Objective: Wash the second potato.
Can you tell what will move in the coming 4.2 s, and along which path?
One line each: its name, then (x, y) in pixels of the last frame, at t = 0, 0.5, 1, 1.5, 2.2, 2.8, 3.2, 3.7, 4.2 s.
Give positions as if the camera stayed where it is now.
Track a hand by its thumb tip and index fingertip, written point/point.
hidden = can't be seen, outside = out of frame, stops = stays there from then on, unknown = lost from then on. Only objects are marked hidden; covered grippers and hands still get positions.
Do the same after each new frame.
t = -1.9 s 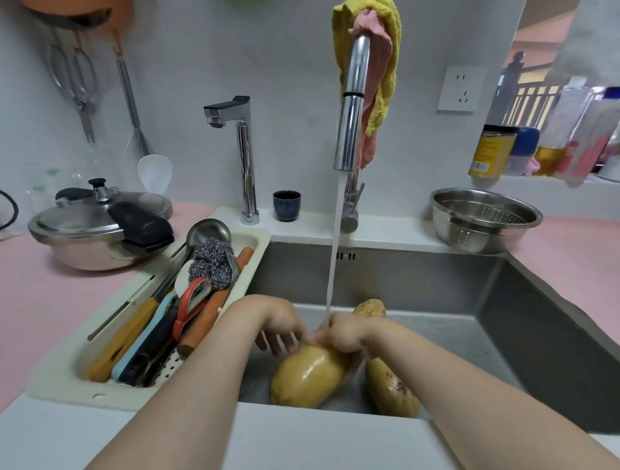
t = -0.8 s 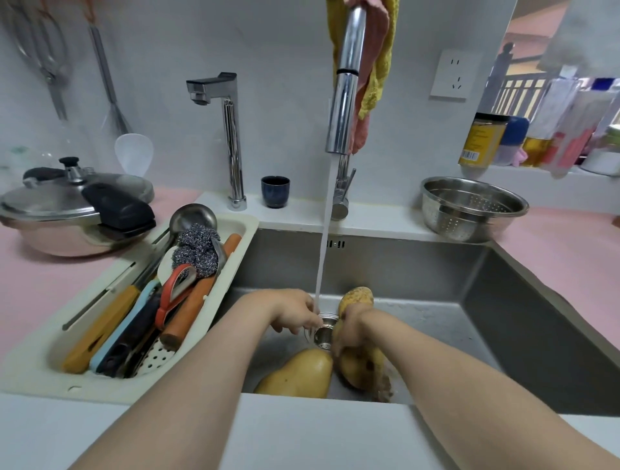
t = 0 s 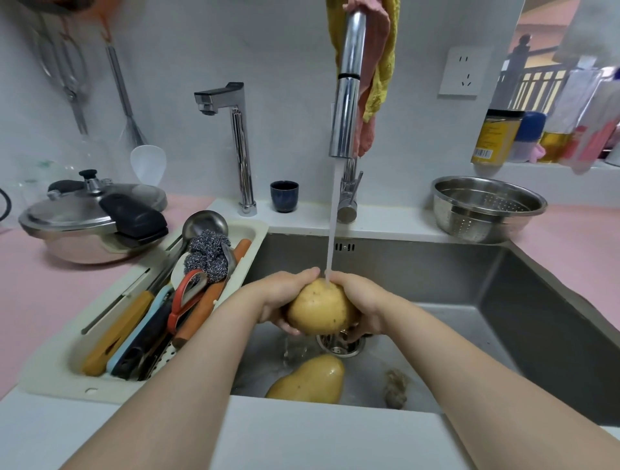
large oval potato: (321, 307) (323, 295) (327, 279) (333, 279) (321, 268) (318, 257) (316, 253) stops
left hand: (322, 269)/(314, 293) (318, 257)/(316, 266) (315, 247)/(322, 253) (304, 239)/(316, 251) (304, 228)/(324, 223) (300, 228)/(307, 216) (309, 234)/(298, 221) (309, 235)/(302, 230) (305, 233)/(301, 225)
right hand: (319, 273)/(320, 291) (339, 278)/(326, 290) (341, 255)/(330, 268) (322, 252)/(321, 259) (326, 237)/(323, 239) (319, 236)/(323, 236) (320, 246)/(327, 234) (307, 255)/(320, 237) (308, 252)/(321, 232)

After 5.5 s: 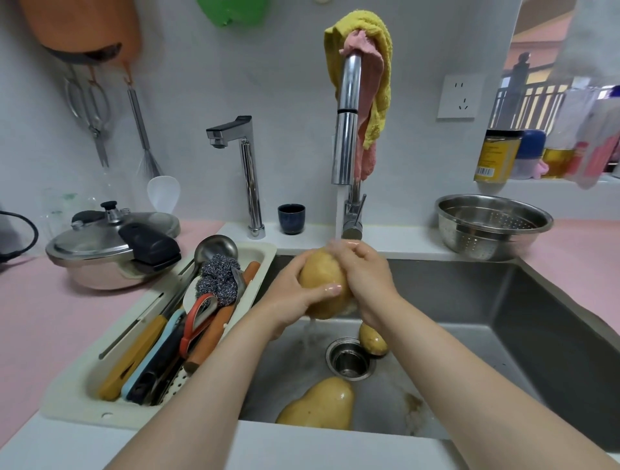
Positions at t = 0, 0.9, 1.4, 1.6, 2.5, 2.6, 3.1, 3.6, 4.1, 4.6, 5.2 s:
large oval potato: (324, 283) (319, 275) (318, 278) (319, 280) (324, 280) (315, 279) (336, 297) (327, 280) (316, 288) (347, 289) (337, 280)
left hand: (342, 288)/(329, 254) (330, 275)/(312, 249) (305, 254)/(316, 257) (308, 246)/(326, 269) (334, 247)/(330, 258) (313, 237)/(319, 256) (346, 264)/(348, 253) (303, 241)/(322, 233) (298, 246)/(313, 245) (348, 262)/(360, 261) (327, 242)/(332, 245)
right hand: (332, 239)/(329, 248) (340, 244)/(331, 230) (338, 245)/(329, 229) (319, 246)/(319, 231) (339, 244)/(329, 232) (321, 254)/(320, 229) (355, 246)/(334, 253) (323, 238)/(323, 238) (310, 267)/(315, 242) (349, 261)/(335, 262) (348, 233)/(336, 244)

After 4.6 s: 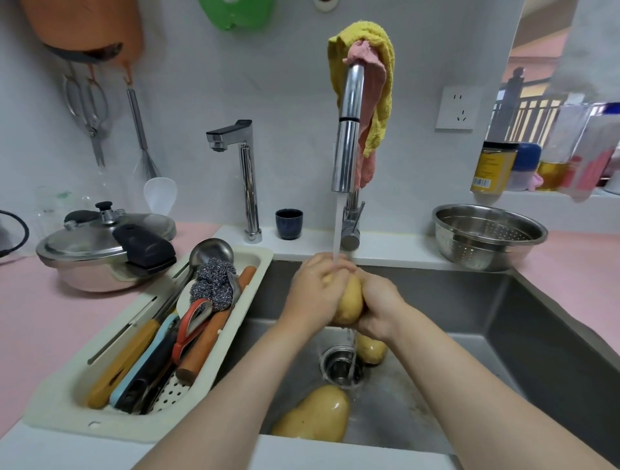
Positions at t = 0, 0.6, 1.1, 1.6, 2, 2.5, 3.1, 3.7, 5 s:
large oval potato: (344, 297) (334, 287) (318, 302) (352, 305) (307, 297) (341, 296) (325, 291) (335, 296) (335, 289)
left hand: (347, 270)/(358, 269) (325, 249)/(330, 252) (298, 258)/(319, 262) (366, 283)/(378, 278) (297, 275)/(303, 262) (345, 267)/(341, 254) (316, 250)/(331, 247) (338, 282)/(342, 263) (325, 254)/(336, 243)
right hand: (347, 269)/(332, 269) (347, 241)/(334, 251) (313, 274)/(309, 262) (361, 278)/(336, 278) (294, 286)/(294, 267) (357, 265)/(341, 271) (327, 262)/(336, 251) (323, 325)/(327, 270) (319, 288)/(330, 251)

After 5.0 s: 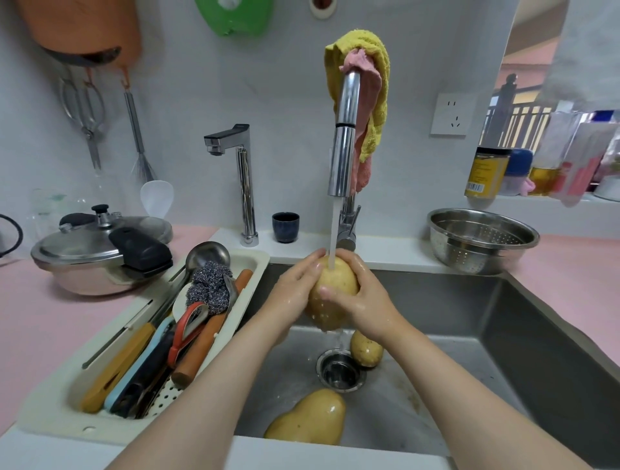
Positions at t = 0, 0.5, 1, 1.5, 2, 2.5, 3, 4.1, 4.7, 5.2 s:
large oval potato: (331, 293) (324, 306) (342, 298) (340, 300) (337, 294) (344, 289) (341, 300) (346, 302) (338, 288) (327, 289)
left hand: (322, 257)/(332, 247) (314, 261)/(328, 261) (338, 266)/(351, 264) (339, 261)/(346, 269) (322, 262)/(336, 258) (341, 263)/(346, 246) (328, 274)/(335, 265) (331, 278)/(336, 275) (349, 297)/(337, 256) (339, 315)/(332, 261)
right hand: (316, 291)/(326, 255) (323, 265)/(313, 265) (351, 271)/(336, 281) (347, 273)/(330, 288) (351, 255)/(338, 262) (346, 264)/(341, 264) (337, 278)/(335, 272) (340, 272)/(331, 274) (343, 261)/(338, 262) (337, 274)/(322, 261)

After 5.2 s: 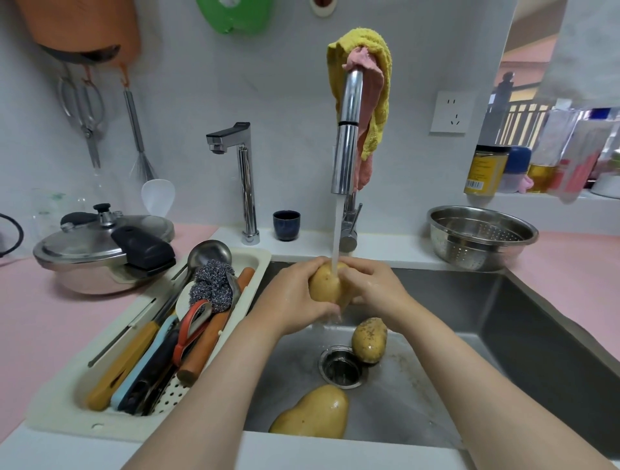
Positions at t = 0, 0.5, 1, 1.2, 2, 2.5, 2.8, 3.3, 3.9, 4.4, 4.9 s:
large oval potato: (330, 286) (327, 286) (318, 288) (316, 290) (328, 293) stops
left hand: (342, 312)/(335, 259) (331, 310)/(328, 254) (322, 313)/(325, 257) (319, 313)/(320, 257) (339, 320)/(334, 266) (340, 320)/(340, 269) (335, 319)/(333, 278) (334, 318)/(328, 274) (334, 322)/(331, 270) stops
right hand: (340, 271)/(325, 259) (340, 281)/(324, 259) (332, 281)/(319, 262) (329, 286)/(314, 270) (342, 269)/(331, 264) (336, 283)/(328, 269) (323, 266)/(327, 278) (320, 283)/(319, 275) (329, 290)/(319, 274) (328, 288)/(320, 273) (324, 285)/(318, 273)

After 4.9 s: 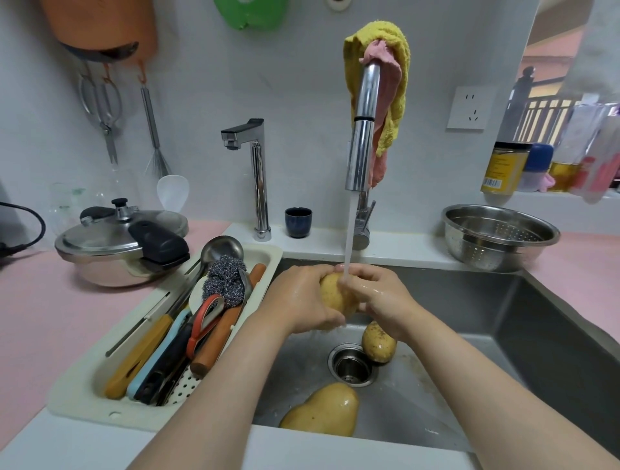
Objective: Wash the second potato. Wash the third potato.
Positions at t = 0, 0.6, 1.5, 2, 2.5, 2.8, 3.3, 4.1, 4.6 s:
large oval potato: (337, 294) (338, 299) (340, 285) (336, 288) (332, 293) (340, 297) (337, 295) (366, 368) (385, 415)
left hand: (344, 320)/(345, 267) (354, 297)/(335, 264) (322, 261)/(341, 274) (320, 256)/(332, 266) (312, 258)/(324, 267) (337, 257)/(330, 272) (332, 266)/(335, 293) (346, 356)/(353, 356) (337, 314)/(343, 315)
right hand: (336, 282)/(330, 270) (342, 275)/(334, 257) (341, 252)/(337, 254) (329, 266)/(328, 256) (340, 261)/(331, 258) (352, 258)/(337, 260) (343, 267)/(331, 269) unknown

